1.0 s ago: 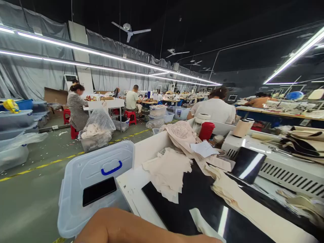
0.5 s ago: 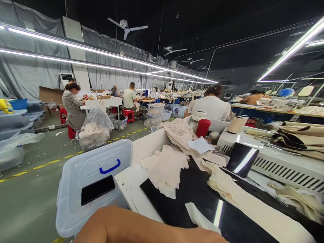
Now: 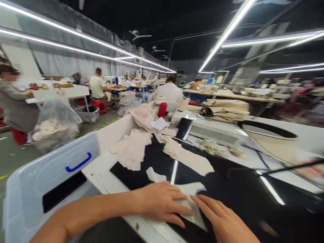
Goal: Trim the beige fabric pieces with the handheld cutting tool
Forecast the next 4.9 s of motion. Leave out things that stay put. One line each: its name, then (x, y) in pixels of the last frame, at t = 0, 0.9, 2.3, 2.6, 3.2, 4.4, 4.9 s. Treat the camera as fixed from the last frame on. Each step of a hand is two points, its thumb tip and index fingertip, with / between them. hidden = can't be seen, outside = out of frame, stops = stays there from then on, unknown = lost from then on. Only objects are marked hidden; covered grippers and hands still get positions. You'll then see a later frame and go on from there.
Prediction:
beige fabric piece: (183, 194) (170, 193) (173, 197) (172, 195) stops
black handheld cutting tool: hidden outside (314, 242) (314, 242) (312, 241) (304, 239) (300, 237)
left hand: (187, 231)/(190, 214) (186, 229)/(189, 228) (193, 235)/(192, 242) (193, 234)/(193, 236) (190, 230)/(193, 240) (189, 239)/(192, 242) (186, 237)/(190, 241)

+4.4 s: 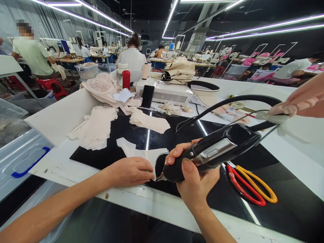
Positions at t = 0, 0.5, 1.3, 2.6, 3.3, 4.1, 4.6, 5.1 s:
beige fabric piece: (142, 155) (141, 154) (141, 154) (143, 162) (138, 168) stops
black handheld cutting tool: (212, 152) (210, 151) (207, 150) (230, 138) (220, 133) (215, 134) (217, 133) (220, 131)
left hand: (152, 180)/(155, 180) (150, 179)/(153, 179) (149, 179)/(154, 180) (148, 188)/(152, 184) (167, 165)/(165, 167) (167, 159)/(163, 165) stops
right hand: (181, 154)/(192, 145) (180, 153)/(192, 144) (175, 149)/(190, 146) (198, 135)/(211, 134) (192, 134)/(205, 130) (188, 134)/(201, 134) (189, 133)/(202, 134) (191, 133)/(205, 131)

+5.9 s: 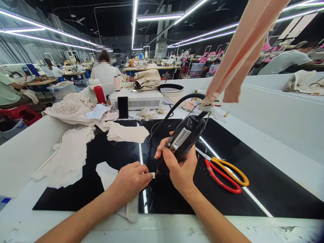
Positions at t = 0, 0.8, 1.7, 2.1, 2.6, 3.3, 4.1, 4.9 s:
black handheld cutting tool: (182, 140) (182, 139) (181, 138) (170, 138) (178, 139) (181, 141) (182, 144) (187, 152)
left hand: (151, 174)/(150, 178) (141, 179)/(141, 184) (140, 180)/(145, 183) (139, 180)/(146, 182) (139, 180)/(146, 183) (139, 180)/(146, 182) (139, 180)/(145, 182) (127, 185)/(138, 185)
right hand: (160, 145)/(170, 139) (160, 143)/(171, 137) (158, 143)/(169, 135) (150, 143)/(161, 135) (157, 142)/(168, 134) (158, 144)/(168, 136) (159, 146)/(169, 137) (160, 155)/(174, 145)

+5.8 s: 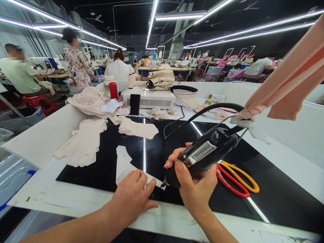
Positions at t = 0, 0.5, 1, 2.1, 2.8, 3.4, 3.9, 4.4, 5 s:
beige fabric piece: (130, 172) (129, 172) (129, 172) (131, 170) (131, 169) (137, 169) (137, 171) (133, 174) (131, 178)
black handheld cutting tool: (201, 155) (189, 144) (183, 140) (175, 137) (169, 135) (192, 142) (198, 150) (193, 152) (192, 152)
left hand: (155, 203)/(153, 180) (155, 213)/(154, 180) (156, 214)/(155, 181) (151, 209)/(149, 181) (150, 201)/(149, 180) (136, 172)/(142, 167) (138, 174)/(141, 167) (137, 177)/(135, 172) (151, 193)/(154, 196)
right hand: (171, 156)/(186, 149) (166, 146)/(177, 140) (160, 142)/(170, 139) (154, 141)/(165, 133) (150, 139)/(160, 132) (170, 143)/(179, 135) (173, 152)/(183, 143) (168, 154)/(179, 145) (167, 155)/(179, 145)

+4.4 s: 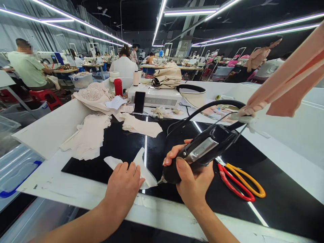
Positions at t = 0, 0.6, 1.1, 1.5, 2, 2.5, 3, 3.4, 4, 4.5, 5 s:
beige fabric piece: (136, 170) (133, 174) (133, 173) (133, 173) (133, 172) (134, 172) (134, 173) (134, 174) (134, 173) (139, 183) (139, 183)
black handheld cutting tool: (200, 152) (199, 152) (203, 152) (203, 150) (194, 144) (187, 140) (189, 141) (189, 139) (181, 135) (182, 139) (182, 140)
left hand: (139, 173)/(137, 169) (153, 190)/(155, 193) (148, 185)/(152, 184) (147, 185)/(154, 183) (149, 186)/(155, 183) (148, 185)/(155, 184) (145, 189)/(149, 178) (145, 187)/(149, 177) (145, 189)/(148, 177) (144, 180)/(146, 174) (136, 169)/(143, 169)
right hand: (173, 152)/(185, 144) (173, 153)/(185, 145) (174, 154)/(185, 146) (175, 152)/(185, 143) (168, 146)/(178, 138) (163, 142)/(173, 135) (163, 145)/(174, 136) (163, 143)/(174, 135) (157, 137)/(169, 131) (159, 141)/(169, 134) (158, 142)/(169, 136)

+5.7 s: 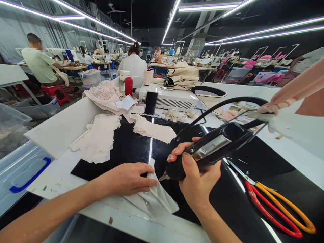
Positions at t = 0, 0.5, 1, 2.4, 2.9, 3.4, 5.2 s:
beige fabric piece: (152, 194) (153, 194) (153, 195) (162, 189) (146, 168) (157, 124) (154, 131)
black handheld cutting tool: (210, 150) (203, 144) (198, 140) (260, 151) stops
left hand: (149, 187)/(155, 184) (150, 189)/(156, 183) (149, 188)/(156, 183) (164, 174)/(158, 161) (151, 153)/(138, 155) (146, 113)/(144, 116) (114, 126)/(110, 130)
right hand: (180, 149)/(193, 143) (175, 144)/(188, 139) (172, 140)/(185, 135) (163, 179)/(159, 183) unknown

